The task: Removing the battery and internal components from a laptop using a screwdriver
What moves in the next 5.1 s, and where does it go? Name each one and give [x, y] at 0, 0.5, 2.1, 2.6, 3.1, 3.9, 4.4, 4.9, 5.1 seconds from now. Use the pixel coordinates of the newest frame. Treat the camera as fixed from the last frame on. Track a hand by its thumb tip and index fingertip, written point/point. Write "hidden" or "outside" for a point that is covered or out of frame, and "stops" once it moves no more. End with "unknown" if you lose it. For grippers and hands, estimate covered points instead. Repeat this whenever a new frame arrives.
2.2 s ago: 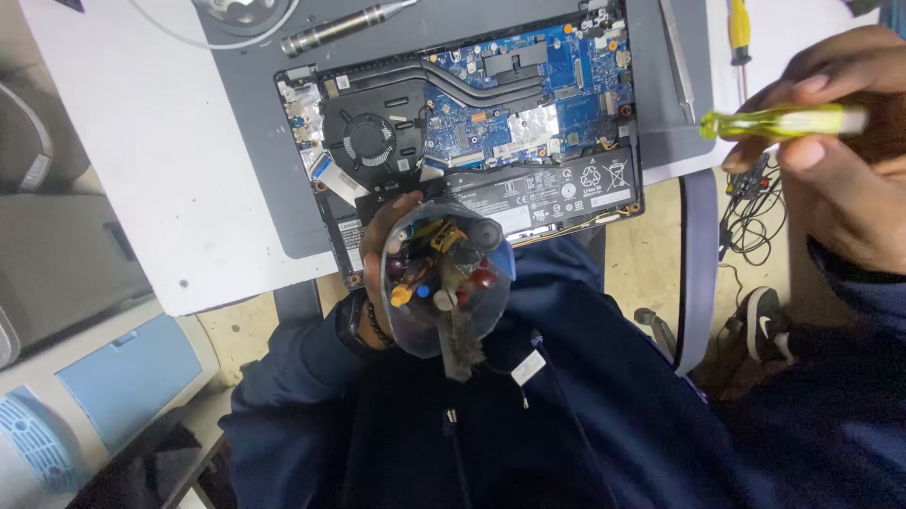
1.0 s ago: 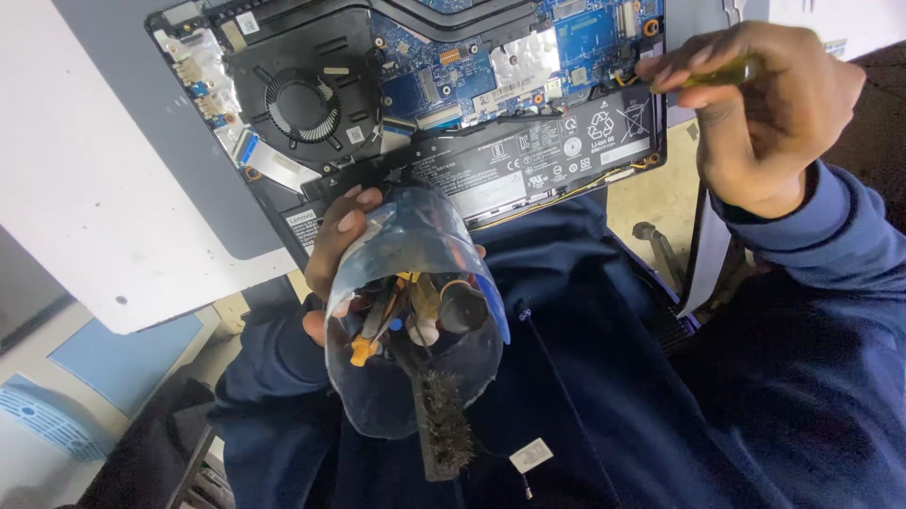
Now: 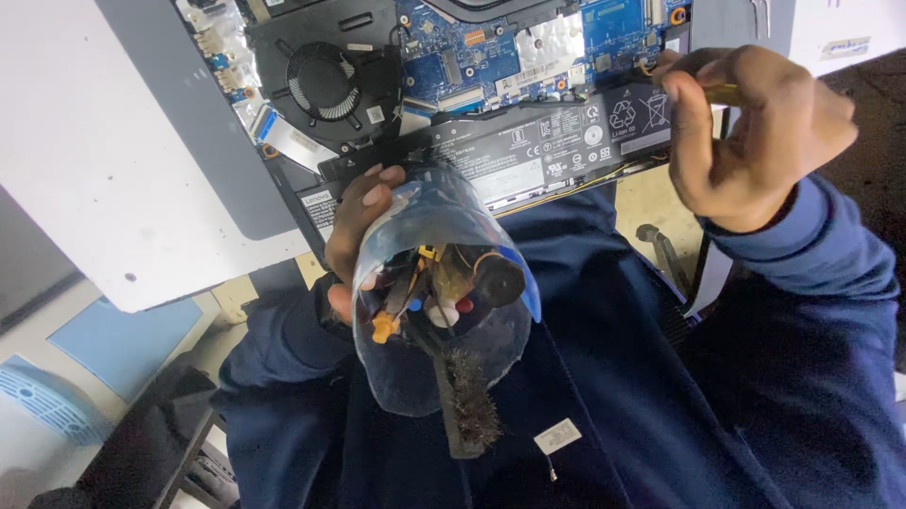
translucent yellow-handled screwdriver: [701, 91] [715, 95] hidden hidden [806, 115] [750, 82] [741, 100] [758, 90] [754, 90]
clear plastic cup of tools: [440, 283] [451, 265] hidden hidden hidden hidden hidden hidden hidden
left hand: [333, 306]/[382, 205] [402, 242]/[393, 180] [491, 288]/[477, 294] [514, 221]/[546, 200] [646, 184]/[638, 159] [601, 163]/[619, 142] [606, 159]/[621, 137] [607, 187]/[618, 142] [606, 194]/[619, 146]

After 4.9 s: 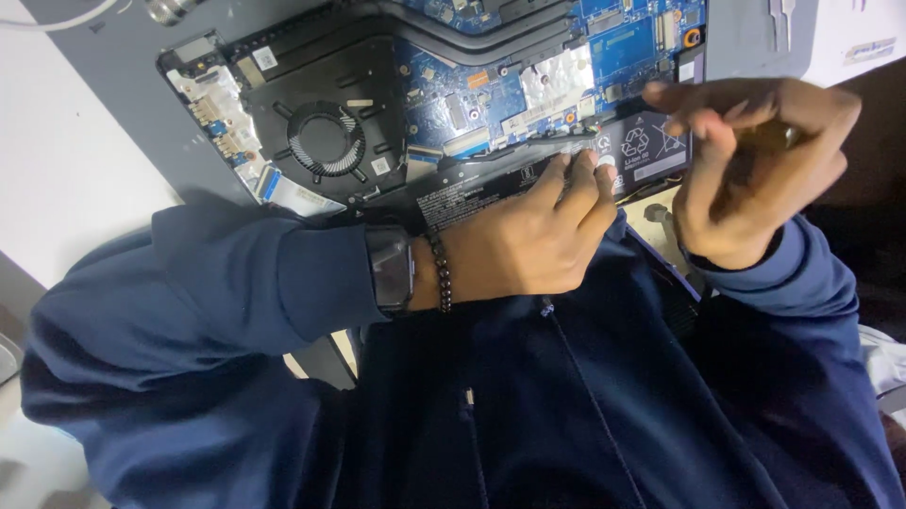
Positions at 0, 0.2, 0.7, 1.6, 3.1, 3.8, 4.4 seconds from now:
translucent yellow-handled screwdriver: [750, 131] [747, 125] [766, 124] [705, 109] hidden [761, 84] [773, 101]
left hand: [599, 220]/[608, 174] [599, 226]/[610, 176] [604, 232]/[608, 186] [736, 139]/[793, 130] [744, 117]/[728, 147] [781, 128]/[729, 67] [680, 136]/[672, 111]
right hand: [713, 108]/[745, 111] [708, 106]/[801, 63] [713, 118]/[724, 134] [690, 96]/[712, 109] [667, 110]/[674, 90] [709, 98]/[695, 62] [740, 106]/[759, 80]

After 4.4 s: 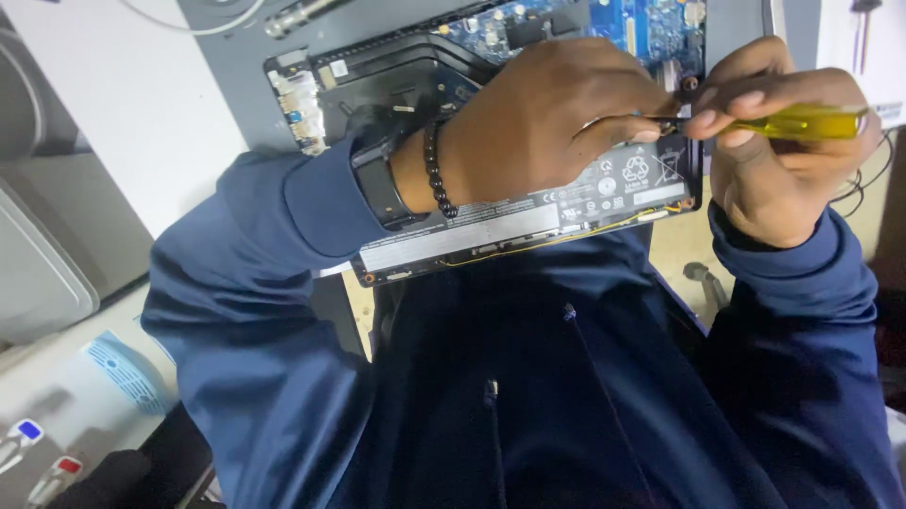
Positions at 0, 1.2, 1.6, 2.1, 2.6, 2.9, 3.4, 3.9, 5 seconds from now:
translucent yellow-handled screwdriver: [757, 124] [797, 1] [776, 54] [815, 33] [790, 45] [789, 48] [830, 69] [809, 150] [464, 182]
left hand: [659, 135]/[665, 123] [273, 80]/[248, 68] outside outside [270, 4]/outside [275, 1]/outside [264, 2]/outside [289, 27]/[356, 2] [526, 308]/[553, 258]
right hand: [728, 126]/[747, 106] [806, 21]/outside [759, 71]/[766, 27] [805, 56]/[804, 2] [780, 70]/[779, 20] [778, 68]/[777, 20] [815, 90]/[828, 41] [781, 171]/[862, 110] [470, 197]/[482, 199]

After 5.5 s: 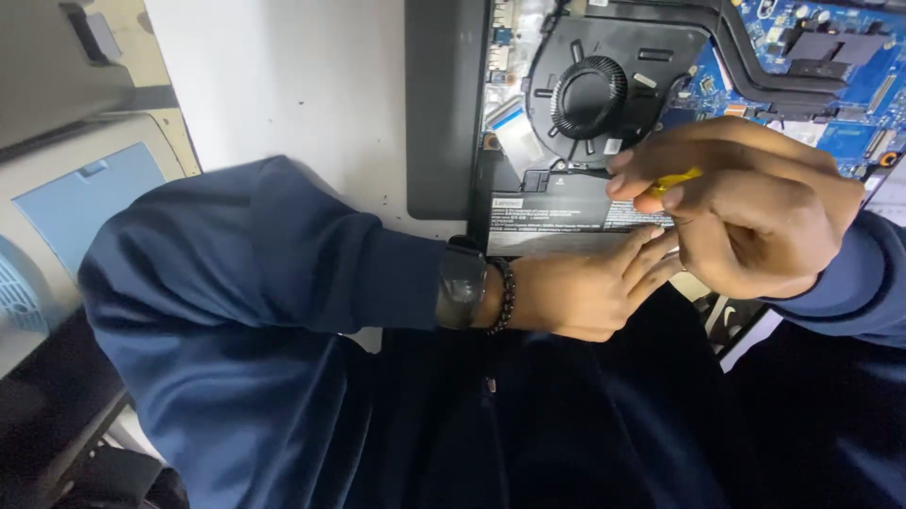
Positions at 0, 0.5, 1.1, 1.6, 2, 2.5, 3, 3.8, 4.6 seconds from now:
translucent yellow-handled screwdriver: [662, 185] [627, 197] hidden hidden hidden hidden hidden hidden hidden
left hand: [640, 327]/[681, 263] [637, 319]/[639, 262] [619, 318]/[622, 284] [635, 371]/[617, 332] [528, 204]/[533, 144] [525, 203]/[523, 102] [540, 213]/[570, 181] [560, 220]/[583, 201] [573, 227]/[544, 227]
right hand: [678, 194]/[670, 208] [635, 224]/[621, 212] [627, 222]/[618, 242] [655, 258]/[620, 263] [651, 211]/[624, 253] [621, 187]/[615, 250] [594, 246]/[592, 261] [643, 233]/[587, 234] [636, 206]/[583, 262]

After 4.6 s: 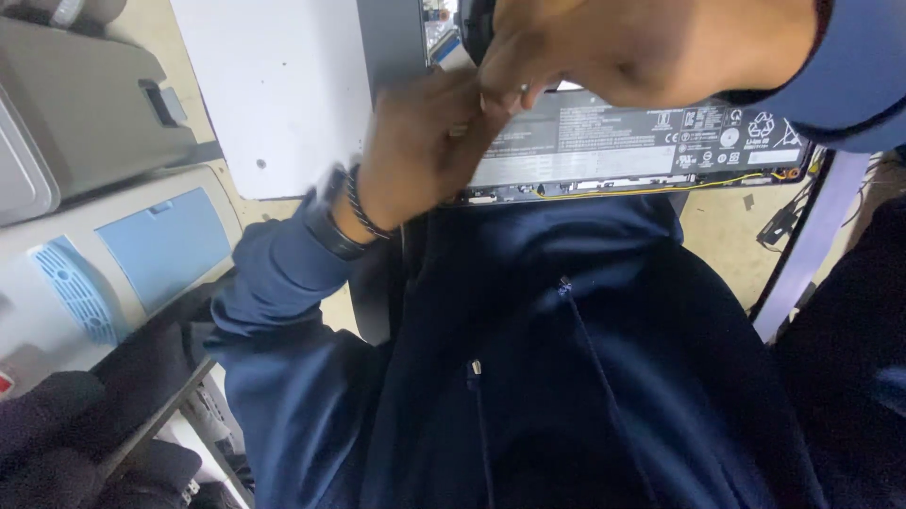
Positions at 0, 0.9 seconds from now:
left hand: [501, 106]/[486, 125] [553, 96]/[488, 80]
right hand: [525, 42]/[495, 111] [499, 70]/[517, 86]

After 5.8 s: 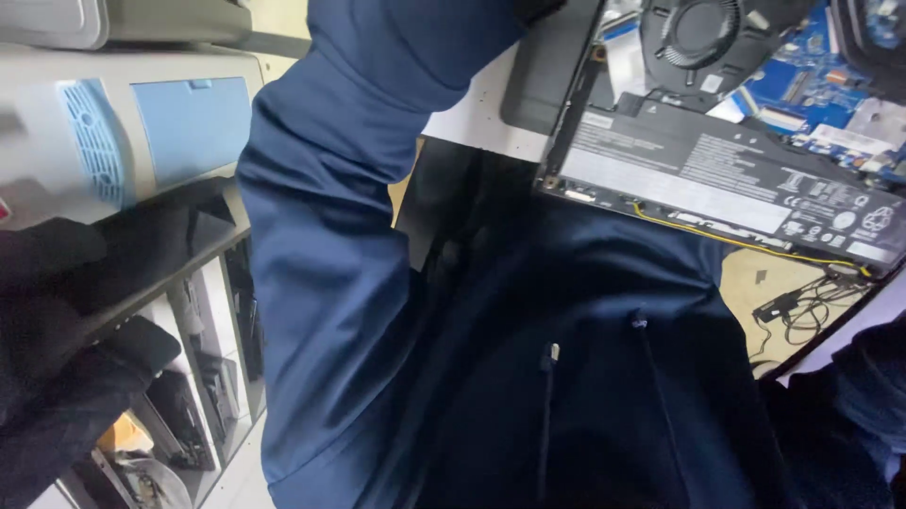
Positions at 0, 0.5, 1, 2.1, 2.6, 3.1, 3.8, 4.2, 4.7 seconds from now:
translucent yellow-handled screwdriver: hidden hidden outside outside outside [903, 236] outside outside outside
black laptop battery: [736, 177] [736, 177] [736, 177] [745, 182] [739, 185] [735, 199] [753, 213] [728, 237] [725, 234]

